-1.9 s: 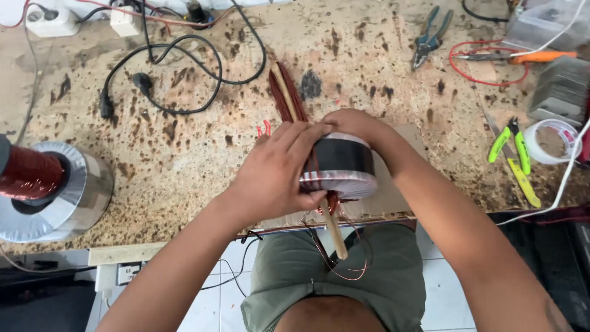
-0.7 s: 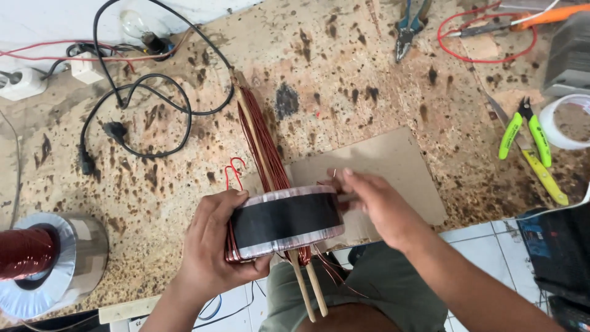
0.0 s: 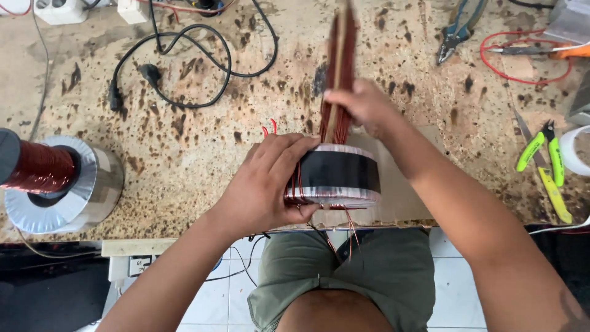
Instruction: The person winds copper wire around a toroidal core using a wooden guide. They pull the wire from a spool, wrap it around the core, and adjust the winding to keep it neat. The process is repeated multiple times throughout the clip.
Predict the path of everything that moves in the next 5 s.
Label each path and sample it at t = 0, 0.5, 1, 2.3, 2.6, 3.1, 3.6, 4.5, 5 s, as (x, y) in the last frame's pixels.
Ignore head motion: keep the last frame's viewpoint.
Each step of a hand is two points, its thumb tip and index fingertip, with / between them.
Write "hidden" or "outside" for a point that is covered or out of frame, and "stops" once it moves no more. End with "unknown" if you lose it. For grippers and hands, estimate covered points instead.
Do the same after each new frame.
wooden shuttle wound with copper wire: (338, 92) (378, 55) stops
loose doubled strand of copper wire: (352, 231) (339, 109) hidden (291, 60) (288, 64) (300, 67) (303, 66) (307, 65) (302, 53)
left hand: (321, 205)/(314, 142) (323, 205)/(321, 138) (331, 204)/(332, 137) (336, 205)/(341, 182) (342, 209)/(334, 194) (329, 205)/(331, 138) (330, 199)/(323, 147) (339, 207)/(325, 137) (327, 205)/(327, 144)
right hand: (325, 99)/(330, 96) (335, 120)/(317, 146) outside/(376, 3) (309, 70)/(302, 81) (303, 81)/(297, 88) (316, 81)/(309, 91) (315, 83)/(309, 92) (320, 88)/(313, 91) (304, 62)/(318, 65)

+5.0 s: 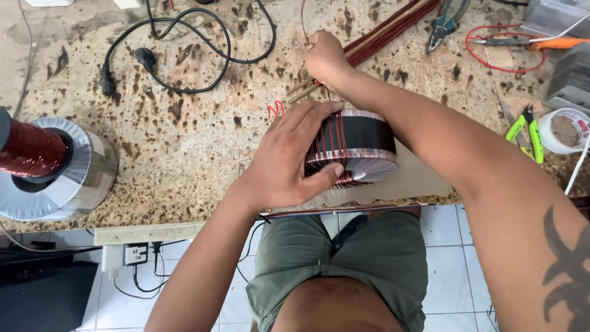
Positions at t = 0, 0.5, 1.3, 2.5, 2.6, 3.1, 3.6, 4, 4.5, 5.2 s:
toroidal core with black band and copper windings: (346, 147) (344, 143) (345, 145) (340, 145) (341, 145) (345, 143) (354, 134) (360, 137) (356, 141) (340, 141)
loose doubled strand of copper wire: (305, 33) (303, 23) (330, 100) (291, 7) (290, 4) (288, 0) (286, 5) (290, 7) (291, 3) (293, 11)
left hand: (342, 166)/(341, 108) (335, 133)/(343, 106) (335, 174)/(332, 120) (335, 102)/(345, 109) (329, 92)/(347, 108) (326, 102)/(348, 113) (342, 124)/(360, 113) (351, 143)/(357, 142) (344, 134)/(342, 143) (340, 169)/(330, 172)
right hand: (302, 48)/(317, 49) (313, 40)/(301, 34) (305, 35)/(292, 30) (296, 30)/(291, 31) (296, 40)/(290, 33) (292, 36)/(286, 34) (290, 46)/(282, 36) (291, 48)/(286, 37) (295, 43)/(288, 38) (299, 47)/(290, 39)

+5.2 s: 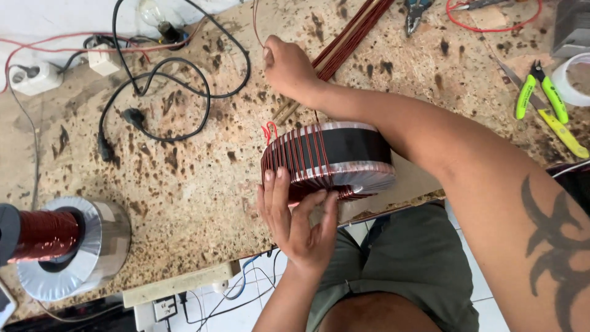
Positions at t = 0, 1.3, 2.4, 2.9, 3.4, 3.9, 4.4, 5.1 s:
toroidal core with black band and copper windings: (328, 161) (333, 165) (339, 159) (342, 171) (343, 175) (338, 176) stops
loose doubled strand of copper wire: (257, 35) (255, 37) hidden (330, 44) outside outside outside (444, 82)
left hand: (335, 192)/(325, 196) (337, 192)/(311, 122) (343, 178)/(320, 122) (338, 185)/(321, 122) (339, 189)/(321, 130) stops

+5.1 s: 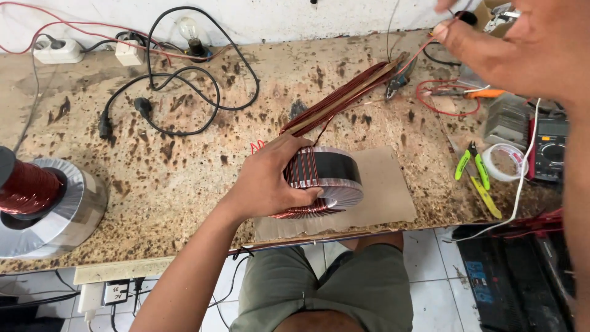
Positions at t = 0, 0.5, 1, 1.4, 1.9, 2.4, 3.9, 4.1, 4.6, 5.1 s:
loose doubled strand of copper wire: (403, 128) (408, 159) (428, 166) (407, 157) (414, 129) (428, 119) (358, 193) (388, 84) (398, 164) (374, 135)
left hand: (318, 192)/(311, 146) (318, 189)/(310, 147) (319, 190)/(309, 146) (318, 190)/(309, 145) (318, 189)/(308, 144) (320, 191)/(309, 145) (320, 191)/(308, 145) (319, 190)/(307, 145) (320, 192)/(309, 145) (323, 219)/(311, 162)

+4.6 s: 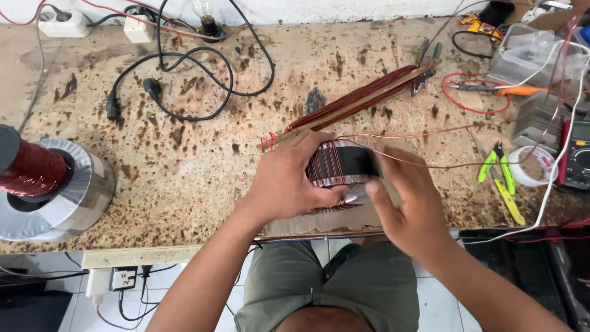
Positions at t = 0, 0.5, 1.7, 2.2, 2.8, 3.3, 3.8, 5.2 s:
toroidal core with black band and copper windings: (336, 172) (336, 188) (339, 203) (336, 201) (325, 205) (324, 200) (328, 167) (346, 170)
loose doubled strand of copper wire: (433, 166) (409, 132) (419, 149) (402, 146) (401, 164) (383, 126) (357, 70) (412, 237)
left hand: (342, 191)/(333, 138) (346, 221)/(335, 158) (346, 237)/(333, 179) (347, 233)/(333, 174) (345, 253)/(325, 191) (338, 234)/(328, 174) (336, 187)/(317, 135) (341, 197)/(340, 141)
right hand: (369, 189)/(369, 153) (356, 148)/(347, 151) (366, 156)/(369, 139) (355, 170)/(356, 164) (373, 181)/(366, 178) (363, 150)/(346, 151) (349, 86)/(331, 93) (378, 247)/(353, 251)

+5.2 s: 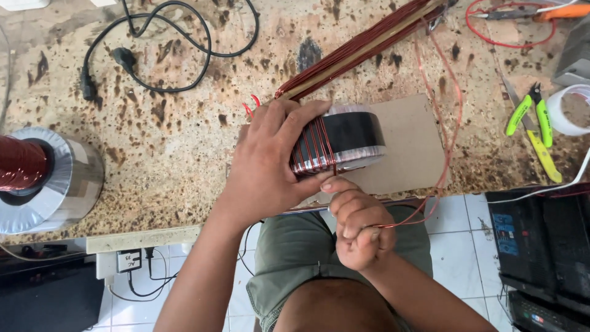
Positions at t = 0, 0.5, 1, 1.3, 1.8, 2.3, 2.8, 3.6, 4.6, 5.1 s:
toroidal core with black band and copper windings: (334, 140) (338, 122) (341, 123) (342, 126) (332, 132) stops
loose doubled strand of copper wire: (415, 217) (397, 201) (361, 188) (360, 186) (367, 186) (371, 172) (362, 156) (371, 140) (401, 169) (335, 183)
left hand: (330, 173)/(323, 104) (342, 139)/(322, 86) (336, 142)/(329, 78) (331, 146)/(328, 81) (326, 127)/(323, 76) stops
right hand: (372, 231)/(348, 232) (337, 201)/(327, 208) (323, 208)/(319, 204) (325, 207)/(313, 200) (321, 188)/(334, 170) (328, 141)/(355, 116) (327, 138)/(356, 108) (316, 172)/(334, 157) (336, 158)/(335, 152) (340, 194)/(335, 177)

